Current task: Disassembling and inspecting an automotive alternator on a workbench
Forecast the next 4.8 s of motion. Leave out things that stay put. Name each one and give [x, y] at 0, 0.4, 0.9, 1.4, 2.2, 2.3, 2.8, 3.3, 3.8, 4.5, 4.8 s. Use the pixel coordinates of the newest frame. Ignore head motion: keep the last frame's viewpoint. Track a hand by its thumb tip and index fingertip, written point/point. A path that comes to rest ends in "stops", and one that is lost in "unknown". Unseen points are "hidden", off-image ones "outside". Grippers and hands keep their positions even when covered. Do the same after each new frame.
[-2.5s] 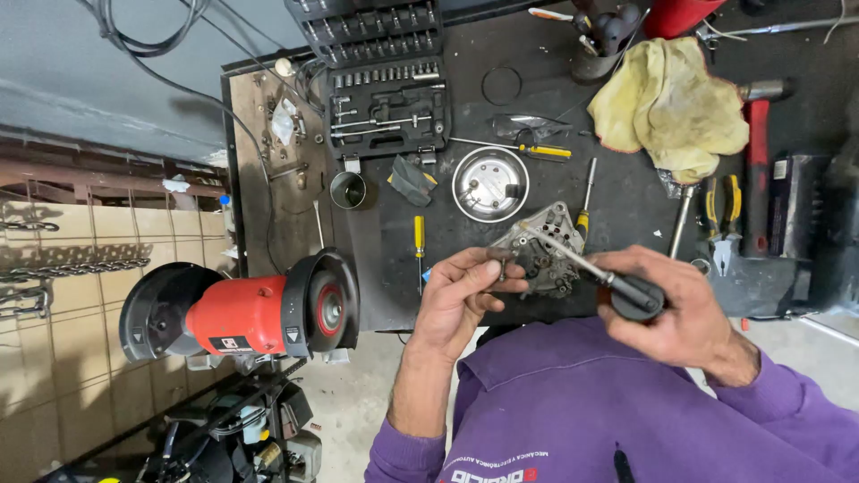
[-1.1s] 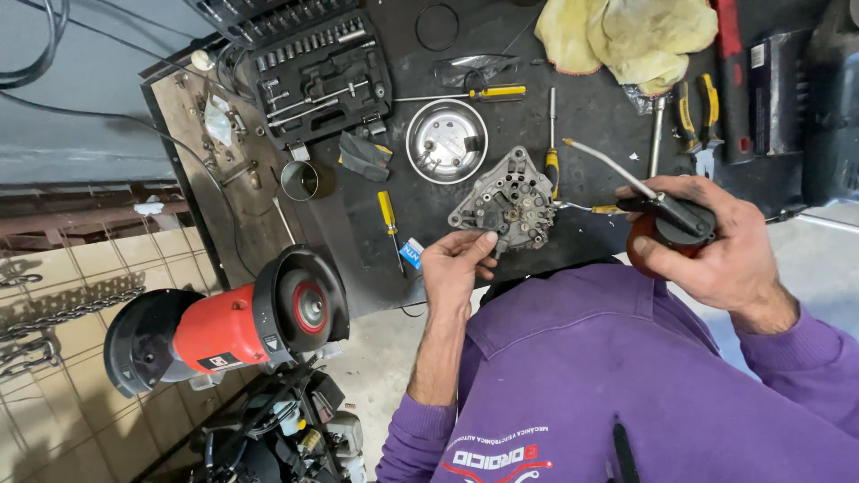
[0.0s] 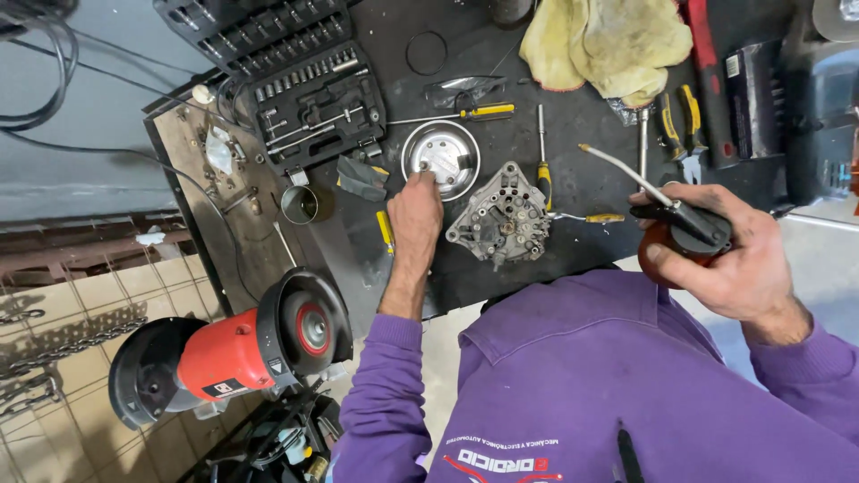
red oil can with long spout: [685, 237] [687, 244] [614, 288] [613, 284] [628, 285] [637, 278] [658, 266] [662, 265] [656, 263] [663, 265] [665, 262]
small metal screw: [424, 168] [423, 171] [476, 233] [482, 239] [486, 239] [470, 227] [477, 211] [478, 213] [480, 213] hidden hidden
left hand: [429, 186]/[431, 190] [434, 186]/[424, 181] [476, 238]/[478, 223] [481, 245]/[489, 229] [483, 241]/[490, 227] [471, 230]/[470, 218] [477, 215]/[478, 205] [480, 219]/[481, 207] stops
right hand: [649, 249]/[660, 197] [650, 254]/[659, 203] [585, 305]/[563, 266] [588, 303]/[565, 264] [601, 300]/[575, 270] [607, 297]/[586, 259] [629, 285]/[610, 243] [637, 281]/[616, 242] [631, 283]/[611, 244] [635, 283]/[616, 245] [638, 281]/[619, 241]

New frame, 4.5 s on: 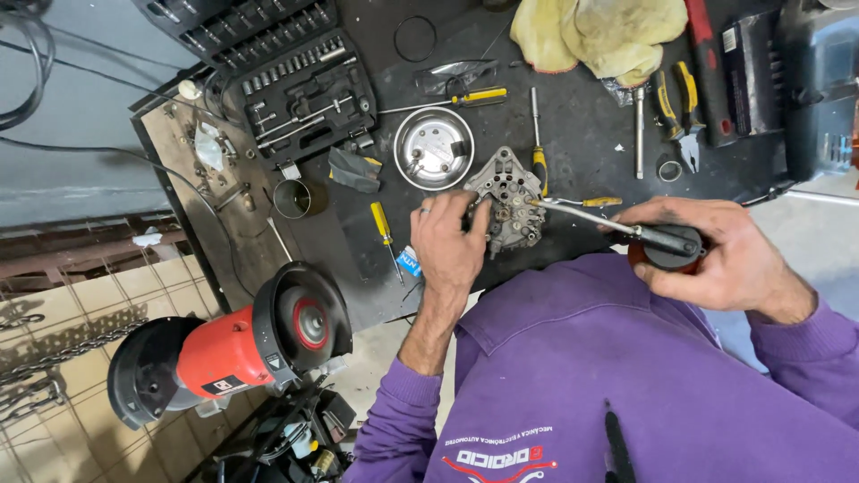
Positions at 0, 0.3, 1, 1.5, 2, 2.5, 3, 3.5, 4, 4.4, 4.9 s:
red oil can with long spout: [664, 246] [667, 243] [668, 241] [676, 248] [681, 251] [680, 252] [649, 259] [648, 260] [651, 259] [652, 257] [665, 241]
small metal screw: hidden hidden hidden [415, 160] [412, 164] [448, 183] [501, 210] stops
left hand: [487, 203]/[475, 197] [481, 201]/[478, 194] [488, 201]/[473, 190] [421, 170]/[404, 162] [426, 167]/[401, 173] [390, 159]/[386, 159] [499, 213]/[511, 198] [506, 218]/[516, 207] [505, 217]/[513, 204] [506, 217]/[514, 204] [503, 215]/[512, 195]
right hand: [636, 265]/[616, 227] [639, 263]/[619, 222] [638, 262]/[618, 222] [648, 267]/[629, 230] [653, 272]/[631, 235] [651, 272]/[630, 234] [621, 279]/[596, 242] [620, 278]/[595, 243] [629, 276]/[597, 243] [625, 271]/[597, 241] [626, 260]/[617, 216]

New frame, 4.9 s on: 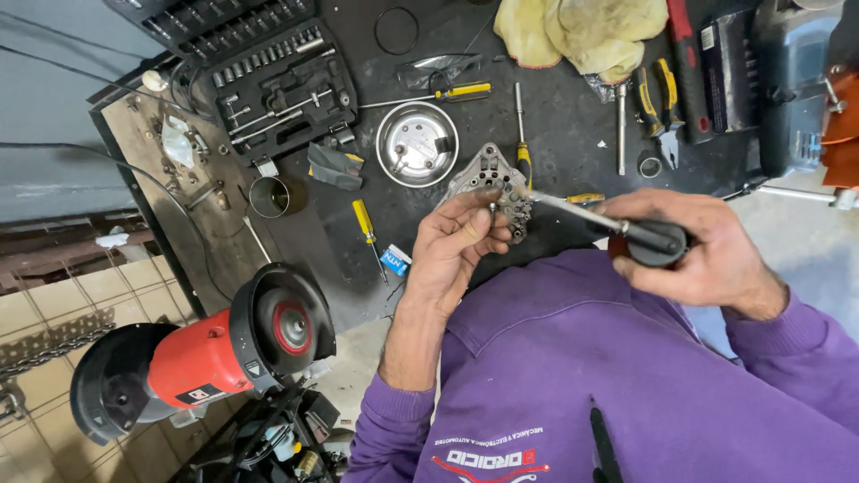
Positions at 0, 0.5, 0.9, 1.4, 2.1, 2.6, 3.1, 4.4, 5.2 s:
red oil can with long spout: [650, 243] [572, 111] [568, 118] stops
yellow and black socket driver: [522, 149] [522, 149] [522, 149] [545, 186] [491, 342] [598, 249] [649, 267] [650, 333] [656, 314]
long silver socket: [517, 94] [517, 94] [517, 94] [549, 113] hidden hidden [383, 237] stops
small metal screw: [493, 209] [434, 260] [431, 289] [437, 276] hidden hidden hidden hidden hidden
left hand: [489, 216]/[498, 195] [444, 266]/[431, 246] [435, 290]/[420, 275] [448, 282]/[434, 267] [439, 301]/[434, 294] [358, 249]/[357, 249] [303, 153]/[296, 155] [258, 77]/[278, 38] [257, 58]/[263, 53]
right hand: [612, 262]/[604, 218] [549, 127]/[577, 72] [527, 175]/[549, 179] [546, 198]/[555, 188] [505, 349]/[495, 322] [613, 255]/[613, 240] [653, 282]/[649, 258] [649, 344]/[652, 327] [652, 328]/[661, 306]

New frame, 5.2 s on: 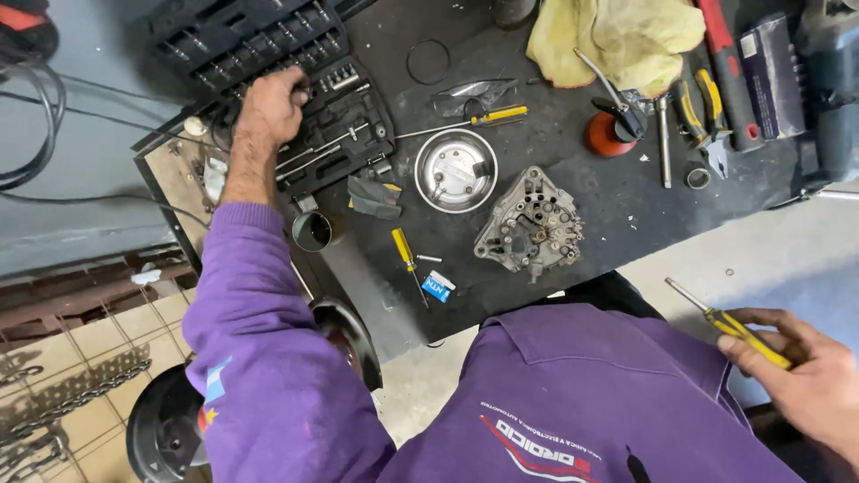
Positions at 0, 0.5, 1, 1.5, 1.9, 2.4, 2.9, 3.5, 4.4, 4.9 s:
yellow and black socket driver: [734, 329] [661, 262] [668, 262] [768, 252] [777, 256] [778, 264] [634, 338] [521, 257] [525, 274] [519, 287]
short silver socket: hidden hidden hidden [631, 233] [649, 242] [653, 276] [577, 336] [501, 230] hidden hidden
left hand: [297, 94]/[303, 88] [469, 224]/[511, 189] [512, 259]/[547, 237] [616, 237]/[618, 225] [635, 248]/[630, 232] [638, 287]/[632, 275] [574, 333]/[569, 324] [494, 237]/[505, 216] [522, 263]/[518, 242] [530, 264]/[523, 249]
right hand: [726, 343]/[732, 318] [644, 280]/[654, 245] [679, 283]/[674, 250] [764, 277]/[773, 235] [784, 277]/[792, 246] [778, 305]/[759, 240] [649, 361]/[623, 325] [526, 273]/[511, 243] [542, 286]/[551, 270] [569, 286]/[540, 294]

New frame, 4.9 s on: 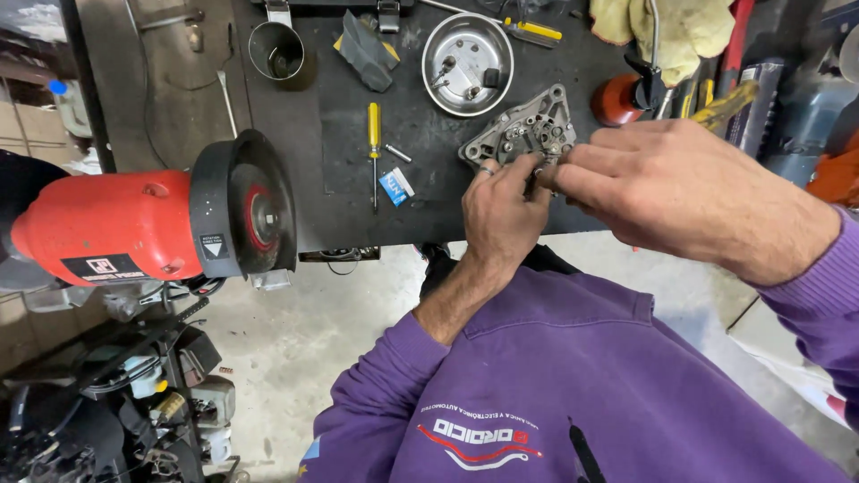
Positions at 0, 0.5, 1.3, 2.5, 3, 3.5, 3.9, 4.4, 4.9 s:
left hand: [539, 180]/[541, 160] [536, 180]/[537, 158] [538, 180]/[537, 160] [536, 181]/[532, 160] [534, 182]/[531, 160] [537, 179]/[527, 157] [535, 183]/[524, 157] [536, 184]/[526, 158] [535, 185]/[509, 142]
right hand: [611, 187]/[580, 185] [580, 185]/[590, 173] [562, 193]/[581, 171] [554, 206]/[571, 146] [552, 189]/[594, 151] [551, 197]/[578, 151] [559, 202]/[572, 154] [551, 193]/[579, 145] [551, 200]/[565, 143]

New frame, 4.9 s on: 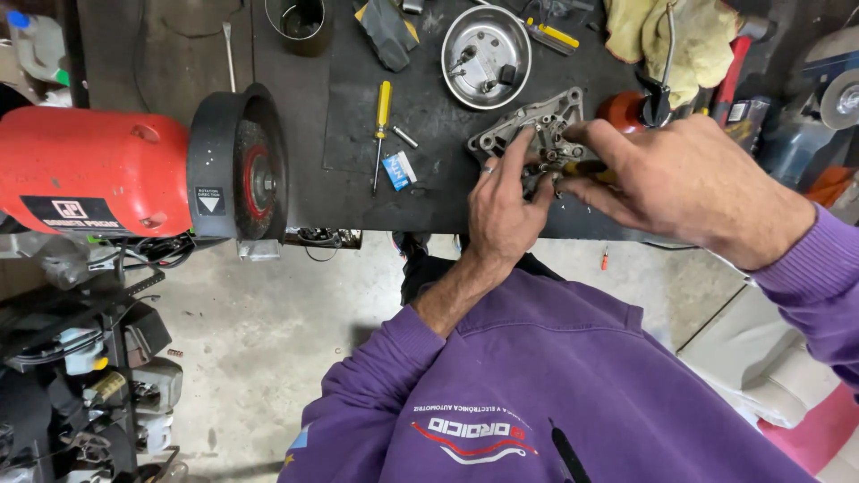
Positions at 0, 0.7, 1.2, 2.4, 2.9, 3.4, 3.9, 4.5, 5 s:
left hand: [546, 179]/[529, 130] [545, 179]/[528, 128] [548, 179]/[529, 125] [546, 177]/[509, 135] [569, 208]/[511, 122] [575, 205]/[509, 112] [580, 196]/[506, 120] stops
right hand: [571, 190]/[592, 135] [602, 199]/[550, 125] [571, 182]/[595, 131] [570, 197]/[579, 173] [595, 178]/[587, 179] [631, 167]/[578, 157] [599, 212]/[588, 164] [583, 210]/[587, 155] [574, 214]/[594, 157]

